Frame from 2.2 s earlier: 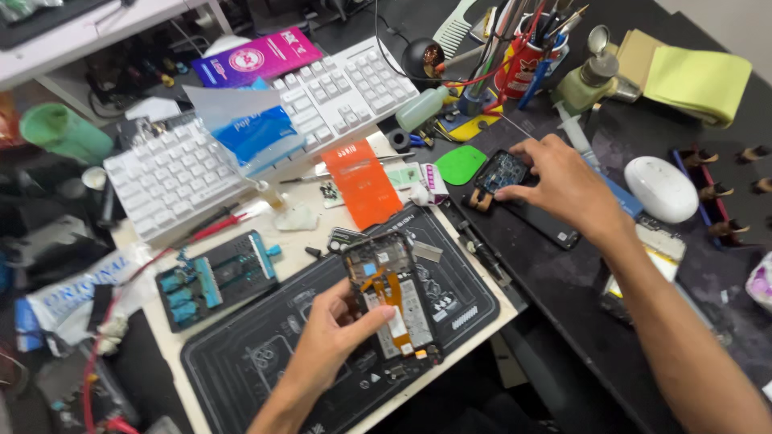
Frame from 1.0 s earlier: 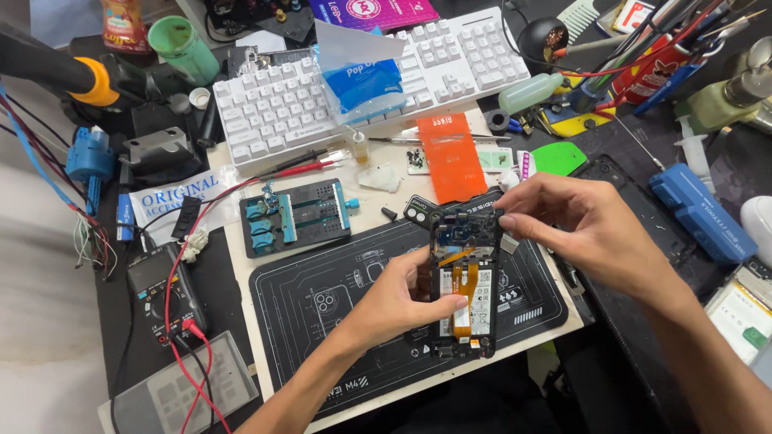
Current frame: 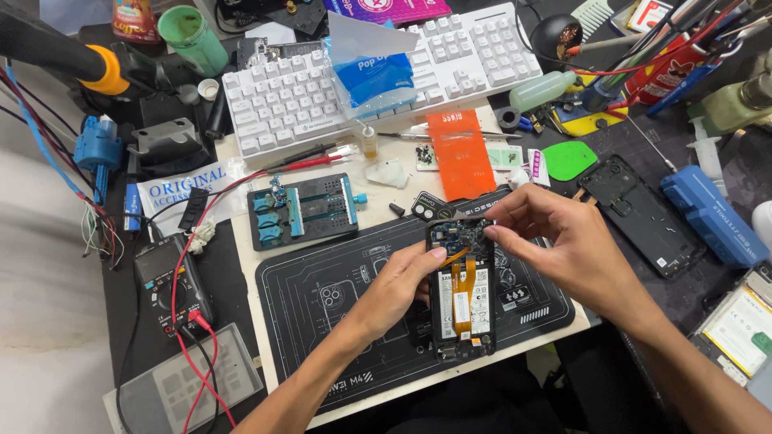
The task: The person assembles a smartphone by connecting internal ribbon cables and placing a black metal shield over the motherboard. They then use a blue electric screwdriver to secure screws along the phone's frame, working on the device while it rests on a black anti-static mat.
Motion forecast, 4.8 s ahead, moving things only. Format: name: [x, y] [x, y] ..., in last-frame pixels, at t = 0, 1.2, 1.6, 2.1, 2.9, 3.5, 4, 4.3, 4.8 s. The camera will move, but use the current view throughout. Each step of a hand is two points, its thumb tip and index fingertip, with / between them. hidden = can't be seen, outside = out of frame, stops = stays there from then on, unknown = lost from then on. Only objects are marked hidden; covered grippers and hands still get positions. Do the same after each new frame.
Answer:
opened smartphone with orange ribbon cables: [462, 289] [461, 283] [457, 285] [459, 295] [459, 297] [462, 317] [451, 286] [451, 281] [451, 279]
blue phone motherboard: [461, 239] [449, 231] [447, 232] [451, 240] [453, 246] [465, 262] [447, 233] stops
left hand: [438, 252]/[459, 264] [432, 249]/[459, 246] [433, 245]/[459, 254] [430, 246]/[454, 267] [437, 251]/[455, 271] [454, 270]/[461, 294] [429, 242]/[457, 253] [454, 272]/[458, 255] [453, 270]/[459, 253]
right hand: [491, 234]/[492, 221] [475, 237]/[478, 212] [475, 237]/[478, 214] [472, 244]/[454, 233] [476, 233]/[469, 238] [464, 257]/[454, 257] [466, 246]/[473, 254] [471, 244]/[472, 250] [464, 257]/[447, 234]

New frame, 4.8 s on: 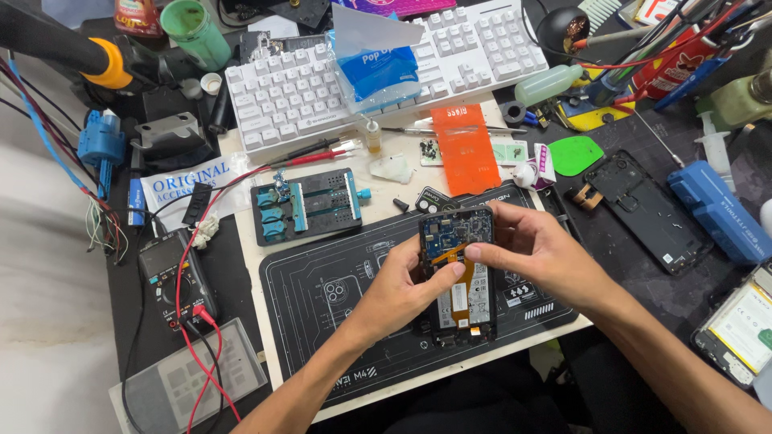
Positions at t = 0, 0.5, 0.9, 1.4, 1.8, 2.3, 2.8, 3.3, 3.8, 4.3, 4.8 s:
left hand: [460, 268]/[467, 250] [461, 268]/[467, 250] [461, 268]/[467, 251] [458, 264]/[469, 253] [452, 256]/[463, 251] [453, 258]/[467, 241] [448, 254]/[464, 245] [453, 257]/[461, 250] [458, 265]/[459, 255] [458, 264]/[461, 253] [457, 259]/[463, 247]
right hand: [472, 255]/[455, 231] [471, 256]/[449, 230] [471, 257]/[451, 234] [470, 262]/[452, 240] [467, 259]/[449, 234] [472, 248]/[453, 227] [485, 232]/[466, 231] [483, 259]/[471, 242] [482, 272]/[469, 243] [481, 260]/[465, 233] [478, 253]/[464, 231]

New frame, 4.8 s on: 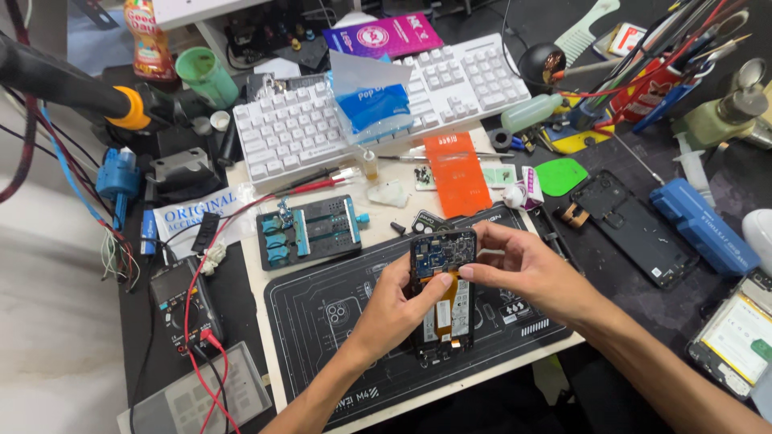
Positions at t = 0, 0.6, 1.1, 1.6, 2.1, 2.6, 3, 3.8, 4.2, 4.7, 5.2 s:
opened smartphone with orange ribbon cables: [443, 297] [446, 294] [446, 284] [403, 239] [393, 231] [397, 232] [447, 239] [455, 329] [439, 302] [442, 302] [446, 303]
blue phone motherboard: [443, 251] [445, 250] [438, 237] [371, 205] [355, 201] [358, 200] [399, 228] [436, 381] [433, 354] stops
left hand: [449, 279]/[454, 267] [449, 280]/[454, 268] [444, 280]/[449, 259] [390, 238]/[389, 222] [377, 232]/[372, 213] [381, 237]/[376, 218] [414, 265]/[424, 243] [463, 310]/[475, 292] [441, 284]/[451, 267] [445, 284]/[452, 263] [450, 290]/[458, 270]
right hand: [468, 273]/[454, 253] [469, 266]/[471, 263] [470, 261]/[454, 242] [520, 218]/[511, 205] [524, 210]/[519, 201] [492, 236]/[473, 207] [498, 257]/[484, 236] [477, 294]/[459, 264] [628, 199]/[622, 155] [647, 196]/[657, 189] [625, 207]/[617, 180]

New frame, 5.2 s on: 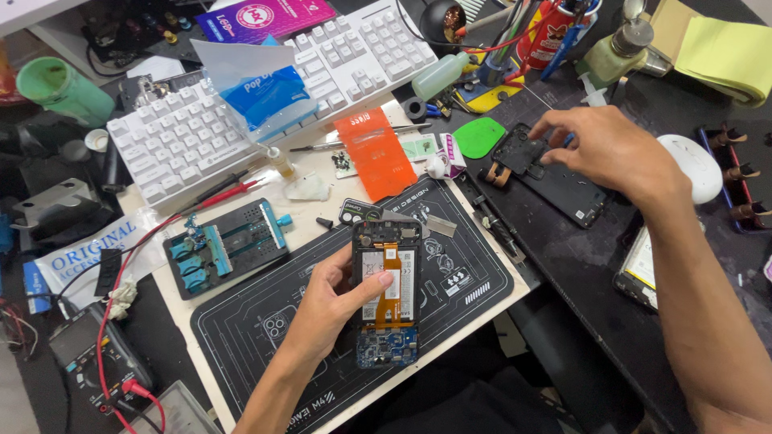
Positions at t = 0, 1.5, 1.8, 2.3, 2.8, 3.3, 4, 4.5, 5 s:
opened smartphone with orange ribbon cables: [387, 293] [384, 281] [390, 296] [419, 266] [379, 257] [344, 309] [353, 325] [350, 331] [362, 330]
blue phone motherboard: [387, 346] [404, 327] [419, 342] [467, 252] [381, 203] [324, 258] hidden hidden hidden
black motherboard shield: [517, 151] [520, 132] [508, 159] [498, 133] [452, 183] [378, 258] [351, 273] [349, 278] [354, 275]
left hand: [388, 280]/[396, 256] [370, 254]/[375, 236] [370, 266]/[375, 256] [380, 287]/[382, 249] [379, 289]/[360, 220] [332, 293]/[325, 268] [345, 312]/[334, 277] [323, 297]/[335, 296] [328, 290]/[342, 291]
right hand: [547, 158]/[536, 133] [531, 142]/[534, 114] [516, 168]/[504, 146] [512, 148]/[513, 116] [485, 186]/[473, 161] [412, 259]/[403, 240] [381, 268]/[376, 245] [386, 272]/[389, 242] [377, 270]/[374, 267]

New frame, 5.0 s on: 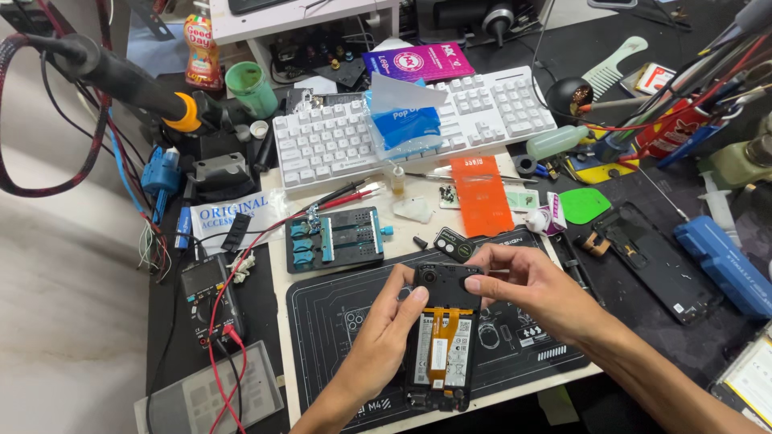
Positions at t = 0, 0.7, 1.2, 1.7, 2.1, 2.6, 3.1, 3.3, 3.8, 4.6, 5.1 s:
opened smartphone with orange ribbon cables: [443, 338] [462, 330] [466, 329] [459, 332] [459, 327] [456, 327] [459, 328] [460, 327] [457, 326] [471, 331] [511, 293]
black motherboard shield: [448, 286] [463, 283] [464, 282] [454, 278] [454, 273] [453, 275] [456, 275] [457, 275] [453, 273] [465, 279] [512, 239]
left hand: [422, 292]/[432, 297] [452, 279]/[467, 285] [463, 284]/[472, 281] [457, 285]/[465, 272] [457, 282]/[464, 270] [458, 284]/[462, 272] [441, 268]/[460, 278] [442, 266]/[458, 278] [440, 265]/[457, 275] [448, 272]/[470, 272] [354, 229]/[425, 224]
right hand: [470, 287]/[465, 285] [486, 280]/[481, 281] [491, 274]/[489, 279] [506, 260]/[488, 231] [485, 292]/[482, 287] [476, 291]/[485, 290] [482, 291]/[485, 284] [484, 288]/[471, 268] [552, 218]/[544, 209] [488, 284]/[480, 276] [541, 241]/[525, 228]

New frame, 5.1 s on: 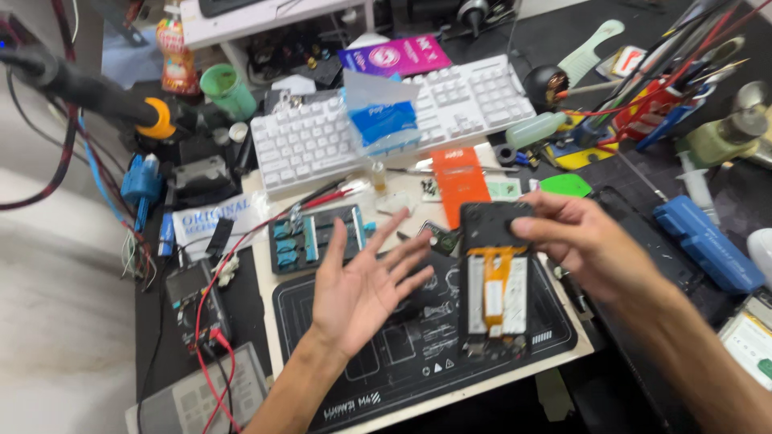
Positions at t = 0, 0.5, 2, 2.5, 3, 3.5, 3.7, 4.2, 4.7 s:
opened smartphone with orange ribbon cables: [496, 280] [508, 263] [434, 259] [467, 283] [517, 283] [527, 284] [529, 288] [539, 280] [538, 284]
black motherboard shield: [495, 225] [509, 210] [411, 211] [453, 237] [512, 236] [521, 241] [522, 245] [529, 235] [528, 239]
slim black precision screwdriver: [577, 269] [577, 269] [577, 269] [577, 269] [590, 242] [653, 212] [650, 214] [734, 189] [730, 187]
left hand: [334, 222]/[408, 215] [399, 295]/[381, 183] [408, 212]/[410, 200] [455, 240]/[456, 238] [519, 237]/[512, 237] [531, 244]/[524, 241] [533, 247]/[526, 244] [538, 242]/[538, 194] [537, 246]/[544, 243]
right hand: [523, 227]/[508, 215] [537, 211]/[525, 197] [589, 179]/[587, 180] [562, 251]/[561, 241] [582, 237]/[585, 222] [643, 223]/[665, 200] [634, 232]/[663, 197] [707, 211]/[758, 180] [697, 211]/[744, 181]

